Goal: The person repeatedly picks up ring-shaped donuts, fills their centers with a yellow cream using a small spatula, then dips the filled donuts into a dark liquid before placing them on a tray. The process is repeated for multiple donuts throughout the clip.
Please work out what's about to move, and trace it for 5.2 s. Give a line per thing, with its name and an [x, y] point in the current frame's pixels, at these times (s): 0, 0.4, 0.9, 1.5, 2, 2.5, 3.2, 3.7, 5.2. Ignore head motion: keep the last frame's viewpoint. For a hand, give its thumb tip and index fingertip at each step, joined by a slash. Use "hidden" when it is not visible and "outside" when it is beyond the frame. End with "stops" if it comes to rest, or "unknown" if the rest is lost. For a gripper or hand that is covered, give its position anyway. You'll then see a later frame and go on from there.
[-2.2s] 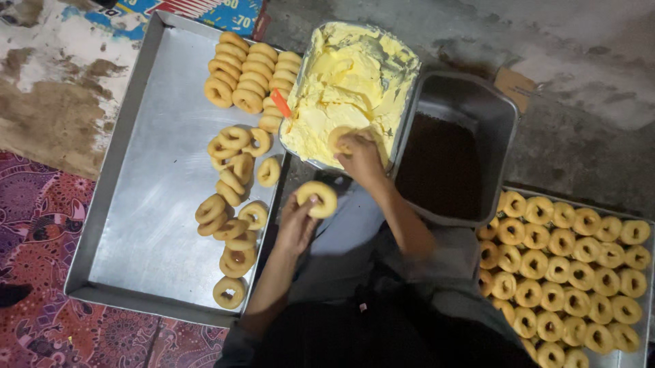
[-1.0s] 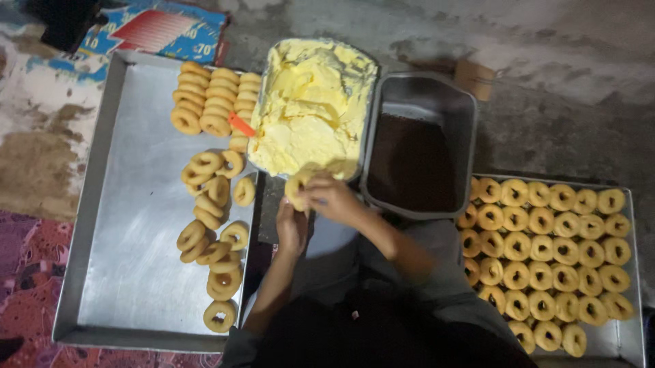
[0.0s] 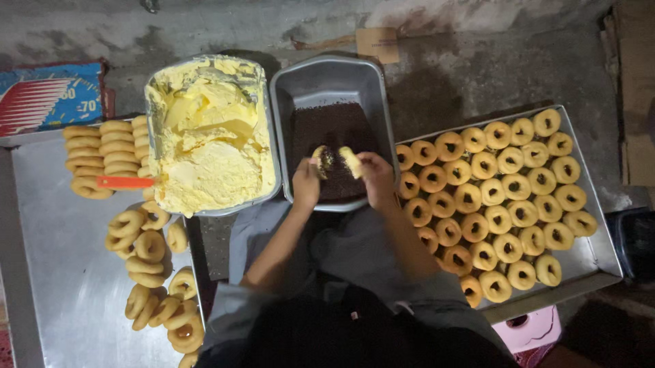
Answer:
golden ring donut: [320, 162] [338, 166] hidden hidden hidden hidden hidden hidden hidden
golden ring donut: [350, 162] [346, 154] [598, 261] [570, 261] [561, 258] stops
golden ring donut: hidden hidden hidden hidden hidden [167, 247] [211, 250] [210, 234] [310, 158]
golden ring donut: hidden hidden hidden hidden hidden [184, 240] [207, 226] [188, 204] [319, 158]
left hand: [316, 162]/[321, 158] [333, 162]/[342, 155] [358, 185]/[353, 166] [215, 268]/[207, 263] [165, 233]/[139, 233] [193, 255]/[178, 254] [185, 243]/[194, 239] [195, 244]/[202, 229] [307, 161]/[314, 154]
right hand: [355, 170]/[353, 161] [364, 158]/[362, 150] [622, 255]/[620, 256] [585, 252]/[608, 258] [529, 203]/[559, 203] [271, 235]/[266, 213] [218, 241]/[211, 227] [200, 219]/[189, 217] [332, 170]/[337, 156]

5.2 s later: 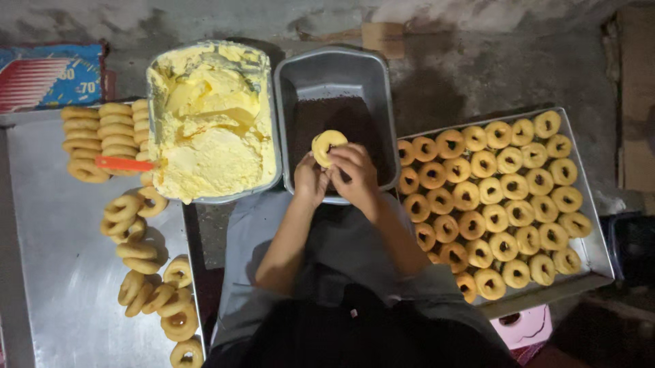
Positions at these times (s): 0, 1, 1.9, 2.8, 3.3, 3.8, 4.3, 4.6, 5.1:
golden ring donut: [331, 148] [627, 259] hidden hidden hidden hidden hidden [566, 249] [566, 249]
golden ring donut: [131, 287] [131, 287] [131, 287] [218, 261] [208, 233] [187, 218] [194, 161] [193, 215] [241, 211]
golden ring donut: [140, 298] [140, 298] [140, 298] [235, 266] [230, 247] [225, 229] [220, 212] [220, 213] [250, 198]
left hand: [316, 152]/[324, 146] [200, 259]/[199, 255] [125, 351]/[93, 366] [191, 284]/[182, 268] [176, 236]/[182, 231] [174, 224]/[194, 210] [175, 229]/[191, 214] [184, 228]/[195, 212] [229, 214]/[241, 199]
right hand: [343, 161]/[349, 147] [638, 249]/[630, 249] [391, 158]/[387, 156] [203, 266]/[193, 251] [198, 263]/[185, 251] [191, 220]/[178, 215] [194, 187]/[184, 185] [213, 225]/[199, 225] [265, 217]/[254, 208]

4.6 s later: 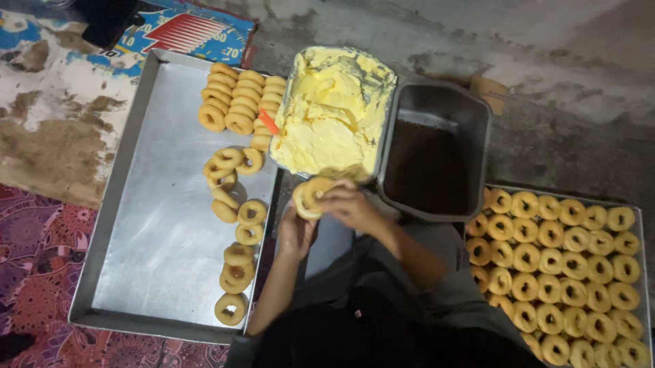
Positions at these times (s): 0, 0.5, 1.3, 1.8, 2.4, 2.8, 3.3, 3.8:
golden ring donut: [321, 194] [372, 206] [467, 180] [558, 210] [502, 213] stops
golden ring donut: [305, 202] [340, 199] [421, 192] hidden hidden hidden hidden hidden
golden ring donut: [224, 211] [224, 211] [224, 211] [224, 211] [220, 212] [217, 212] [302, 221] [313, 219]
golden ring donut: [226, 198] [226, 198] [226, 198] [226, 198] [227, 202] [227, 205] [337, 222] [336, 180]
left hand: [293, 203]/[304, 193] [338, 205]/[348, 196] [420, 186]/[430, 184] [401, 195]/[402, 181] [213, 204]/[178, 202] [225, 208]/[208, 207] [299, 215]/[298, 213] [317, 220]/[316, 217]
right hand: [329, 209]/[321, 204] [375, 219]/[372, 207] [452, 192]/[466, 178] [520, 215]/[518, 213] [504, 215]/[528, 221] [400, 204]/[404, 198] [343, 215]/[339, 203] [338, 189]/[338, 182]

